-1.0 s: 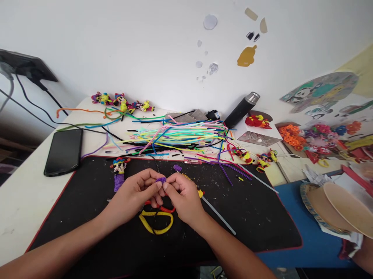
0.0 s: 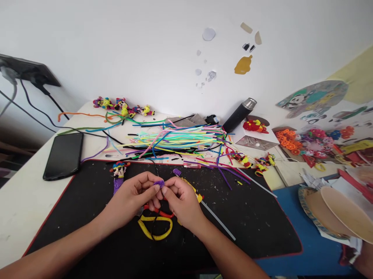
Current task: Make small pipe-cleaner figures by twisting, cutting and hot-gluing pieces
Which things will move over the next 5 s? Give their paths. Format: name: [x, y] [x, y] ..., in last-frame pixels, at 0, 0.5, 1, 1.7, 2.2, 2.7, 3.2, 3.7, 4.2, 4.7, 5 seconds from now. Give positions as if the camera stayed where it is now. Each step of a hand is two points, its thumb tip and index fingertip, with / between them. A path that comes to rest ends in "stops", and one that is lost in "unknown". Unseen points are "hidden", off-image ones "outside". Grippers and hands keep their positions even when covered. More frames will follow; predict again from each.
small folded purple pipe-cleaner piece: [160, 184] [160, 180] [160, 182] [155, 177] [154, 179] [156, 181] [154, 180] [152, 181] [151, 179] stops
left hand: [167, 186]/[164, 186] [167, 184]/[165, 181] [166, 188]/[166, 184] [161, 178]/[159, 176] [158, 178]/[159, 178] [159, 179]/[159, 180] [158, 179]/[158, 181] [155, 179]/[156, 179] [155, 178]/[156, 179] [158, 179]/[157, 176] [157, 180]/[158, 177]
right hand: [162, 188]/[162, 191] [163, 184]/[164, 187] [160, 182]/[165, 188] [165, 183]/[167, 190] [167, 185]/[172, 192] [168, 178]/[175, 197] [164, 180]/[157, 188] [164, 179]/[164, 194] [159, 182]/[155, 184] [153, 182]/[158, 187] [154, 180]/[158, 185]

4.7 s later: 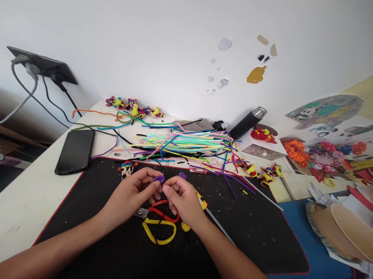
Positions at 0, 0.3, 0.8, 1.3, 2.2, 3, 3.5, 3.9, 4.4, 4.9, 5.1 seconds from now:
small folded purple pipe-cleaner piece: [159, 179] [161, 180] [163, 182] [164, 182] [167, 183] [165, 182] [165, 182] [165, 182] stops
left hand: [167, 182]/[165, 178] [166, 183]/[166, 180] [160, 187]/[165, 179] [164, 186]/[167, 182] [168, 182]/[166, 182] [165, 183]/[165, 180] [163, 185]/[160, 184] [161, 185]/[161, 187] [163, 186]/[161, 189] [151, 172]/[147, 183] [148, 165]/[139, 182]

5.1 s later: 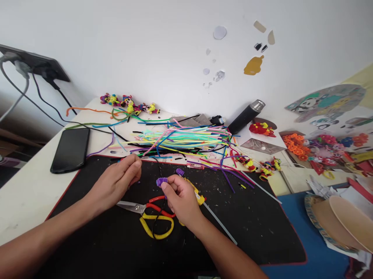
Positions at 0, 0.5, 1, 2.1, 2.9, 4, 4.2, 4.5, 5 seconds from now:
small folded purple pipe-cleaner piece: [161, 181] [160, 182] [159, 185] [156, 186] [152, 184] [138, 192] [135, 191] [129, 188] [122, 181]
scissors with red and yellow handles: [151, 213] [151, 213] [151, 213] [151, 213] [151, 213] [151, 213] [150, 214] [150, 213] [147, 219]
left hand: [142, 161]/[135, 179] [153, 166]/[159, 160] [158, 185]/[164, 185] [159, 182]/[157, 185] [148, 177]/[149, 179] [135, 188]/[138, 189] [134, 189]/[136, 188] [126, 187]/[131, 185] [122, 179]/[127, 181]
right hand: [161, 183]/[163, 190] [159, 183]/[163, 191] [157, 187]/[161, 194] [157, 188]/[158, 193] [159, 193]/[158, 198] [181, 210]/[181, 213] [160, 222]/[162, 214] [153, 225]/[153, 208] [152, 230]/[154, 219]

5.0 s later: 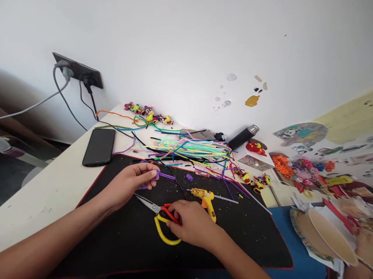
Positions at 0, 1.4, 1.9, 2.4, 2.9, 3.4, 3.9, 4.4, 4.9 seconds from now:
small folded purple pipe-cleaner piece: [158, 175] [172, 162] [171, 162] [173, 168] [172, 175] [171, 179] [171, 179] [174, 177] [168, 167]
scissors with red and yellow handles: [163, 215] [189, 199] [183, 206] [180, 203] [177, 204] [176, 206] [177, 204] [179, 203] [173, 204]
left hand: [162, 172]/[159, 176] [176, 160]/[170, 163] [176, 159]/[169, 162] [179, 166]/[173, 170] [179, 171]/[171, 175] [177, 175]/[170, 178] [179, 176]/[170, 177] [180, 175]/[173, 176] [173, 165]/[166, 167]
right hand: [168, 224]/[169, 215] [201, 201]/[177, 192] [189, 216]/[172, 192] [179, 211]/[169, 189] [173, 201]/[164, 192] [173, 201]/[162, 197] [174, 200]/[162, 198] [175, 197]/[165, 196] [167, 205]/[161, 202]

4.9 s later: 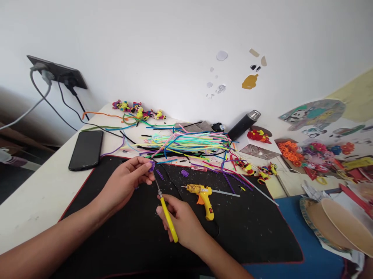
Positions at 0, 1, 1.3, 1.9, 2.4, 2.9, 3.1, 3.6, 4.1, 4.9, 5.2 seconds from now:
small folded purple pipe-cleaner piece: [152, 166] [169, 185] [172, 187] [173, 187] [174, 187] [174, 187] [173, 188] [176, 180] [177, 180] [175, 185] [173, 188]
scissors with red and yellow handles: [164, 204] [160, 221] stops
left hand: [156, 163]/[152, 166] [173, 186]/[169, 183] [177, 189]/[170, 186] [175, 181]/[174, 179] [177, 188]/[170, 191] [175, 189]/[171, 194] [173, 189]/[171, 193] [178, 181]/[171, 185] [173, 174]/[171, 177] [171, 173]/[163, 188] [175, 186]/[171, 189]
right hand: [155, 206]/[153, 202] [173, 187]/[170, 184] [172, 188]/[170, 193] [176, 185]/[176, 193] [177, 186]/[175, 190] [176, 185]/[175, 191] [177, 184]/[176, 191] [180, 178]/[176, 183] [180, 178]/[180, 187] [177, 182]/[178, 190] [175, 184]/[175, 192]

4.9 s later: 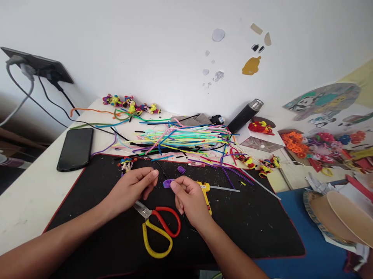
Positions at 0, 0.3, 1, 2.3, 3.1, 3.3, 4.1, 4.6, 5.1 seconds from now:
left hand: [162, 172]/[155, 188] [167, 185]/[165, 189] [166, 181]/[167, 176] [166, 186]/[169, 179] [168, 183]/[167, 183] [168, 184]/[167, 180] [165, 187]/[170, 183] [169, 183]/[169, 179] [169, 181]/[163, 190]
right hand: [170, 181]/[172, 189] [168, 183]/[169, 191] [176, 176]/[174, 185] [170, 182]/[168, 186] [171, 182]/[169, 186] [172, 182]/[169, 184] [168, 182]/[170, 187] [173, 178]/[174, 185] [172, 179]/[172, 187]

